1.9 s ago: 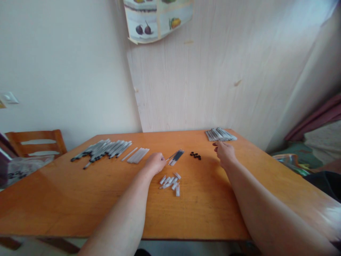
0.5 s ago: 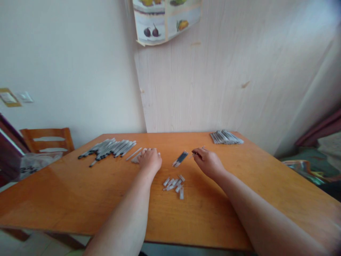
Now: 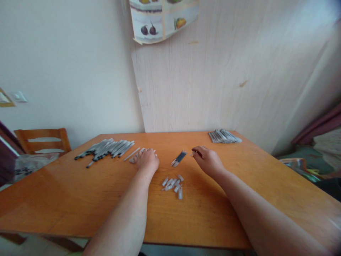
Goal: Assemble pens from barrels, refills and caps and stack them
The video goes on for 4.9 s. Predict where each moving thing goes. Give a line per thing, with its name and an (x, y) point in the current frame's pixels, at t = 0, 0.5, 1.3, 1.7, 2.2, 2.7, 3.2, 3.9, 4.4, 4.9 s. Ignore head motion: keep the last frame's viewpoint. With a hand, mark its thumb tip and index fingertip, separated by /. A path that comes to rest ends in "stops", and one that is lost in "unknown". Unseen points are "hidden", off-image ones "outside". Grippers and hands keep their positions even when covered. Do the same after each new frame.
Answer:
translucent pen barrel: (151, 154) (157, 157) (161, 153) (164, 152) (164, 151) (170, 154) (176, 159) stops
thin black ink refill: (196, 151) (196, 150) (200, 147) (202, 145) (202, 145) (204, 144) (201, 146) (197, 149) (197, 149) (189, 154)
left hand: (156, 156)/(154, 155) (154, 159)/(156, 155) (161, 156)/(165, 151) (166, 158)/(167, 150) (168, 152)/(168, 148) (173, 150)/(173, 147) (183, 160)/(186, 158) (185, 163)/(188, 160) stops
right hand: (195, 154)/(192, 152) (196, 153)/(193, 151) (200, 150)/(196, 147) (202, 147)/(198, 145) (201, 148)/(197, 146) (207, 140)/(203, 141) (205, 140)/(203, 141) (199, 143)/(198, 145) (199, 144)/(197, 145) (195, 148)/(193, 150)

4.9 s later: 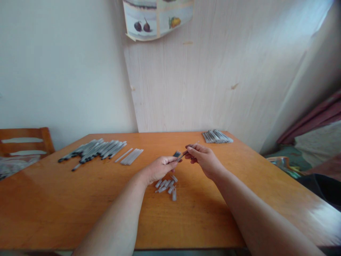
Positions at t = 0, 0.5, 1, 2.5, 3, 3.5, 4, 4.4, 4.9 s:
small black end plug: (196, 160) (196, 160) (196, 160) (196, 159) (186, 156) (184, 158) stops
left hand: (179, 164)/(183, 161) (178, 162)/(181, 159) (173, 156)/(177, 157) (174, 159)/(178, 160) (178, 164)/(181, 160) (179, 166)/(184, 163) stops
right hand: (189, 149)/(187, 151) (189, 149)/(187, 151) (181, 175)/(175, 178) (199, 163)/(198, 164) (188, 157)/(187, 155) (187, 159)/(186, 157) stops

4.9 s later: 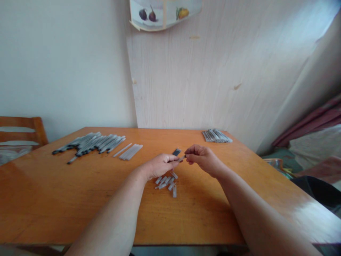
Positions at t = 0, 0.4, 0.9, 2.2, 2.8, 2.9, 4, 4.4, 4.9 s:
right hand: (187, 157)/(187, 155) (186, 157)/(185, 156) (186, 157)/(187, 160) (186, 152)/(190, 162) (186, 152)/(190, 161) (186, 152)/(189, 160) (186, 151)/(190, 160) (188, 149)/(191, 158) (190, 148)/(192, 157)

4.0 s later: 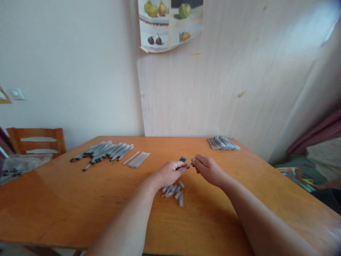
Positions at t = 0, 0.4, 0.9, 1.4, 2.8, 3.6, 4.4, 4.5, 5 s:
translucent pen barrel: (179, 168) (180, 167) (182, 167) (182, 166) (180, 166) (178, 165) (169, 152) stops
small black end plug: (192, 164) (194, 161) (195, 161) (195, 161) (194, 161) (194, 158) (171, 139) (170, 139) (168, 139)
left hand: (188, 169)/(191, 168) (186, 170)/(186, 172) (187, 166)/(187, 174) (186, 167)/(185, 172) (186, 168)/(184, 174) (185, 166)/(184, 170) (173, 154)/(173, 156) stops
right hand: (192, 160)/(196, 168) (194, 158)/(197, 167) (195, 156)/(198, 165) (195, 155)/(197, 165) (196, 155)/(198, 164) (199, 152)/(198, 161) (189, 172)/(191, 175) (186, 178)/(188, 180) (184, 183)/(187, 183)

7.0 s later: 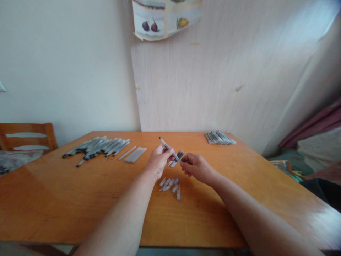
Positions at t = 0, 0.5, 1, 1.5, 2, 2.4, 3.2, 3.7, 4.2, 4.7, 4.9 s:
translucent pen barrel: (169, 149) (170, 149) (171, 149) (171, 149) (169, 148) (168, 148) (170, 149) (185, 143) (200, 141) (207, 145) (208, 144)
small black end plug: (160, 138) (160, 139) (161, 140) (161, 139) (159, 139) (156, 140) (159, 142) (176, 134) (193, 133) (202, 138) (204, 138)
clear pen cap: (181, 162) (182, 161) (182, 160) (182, 160) (181, 156) (180, 156) (182, 155) (194, 151) (206, 148) (211, 151) (212, 149)
left hand: (174, 150)/(171, 150) (177, 149)/(174, 151) (177, 150)/(175, 152) (178, 150)/(175, 152) (177, 148)/(174, 150) (174, 148)/(171, 149) (174, 148)/(172, 151) (160, 147)/(160, 152) stops
right hand: (181, 164)/(183, 166) (182, 162)/(184, 164) (183, 162)/(185, 164) (184, 162)/(185, 164) (183, 160)/(184, 161) (184, 160)/(185, 161) (185, 157)/(187, 161) (195, 152)/(196, 155) (207, 151)/(207, 152) (211, 152)/(211, 155) (212, 151)/(212, 154)

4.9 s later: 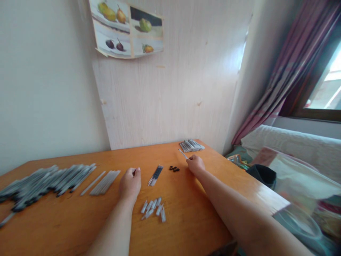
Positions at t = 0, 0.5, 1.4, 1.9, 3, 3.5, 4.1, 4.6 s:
translucent pen barrel: (184, 154) (182, 149) stops
right hand: (188, 161)/(188, 163) (186, 155)/(186, 156) stops

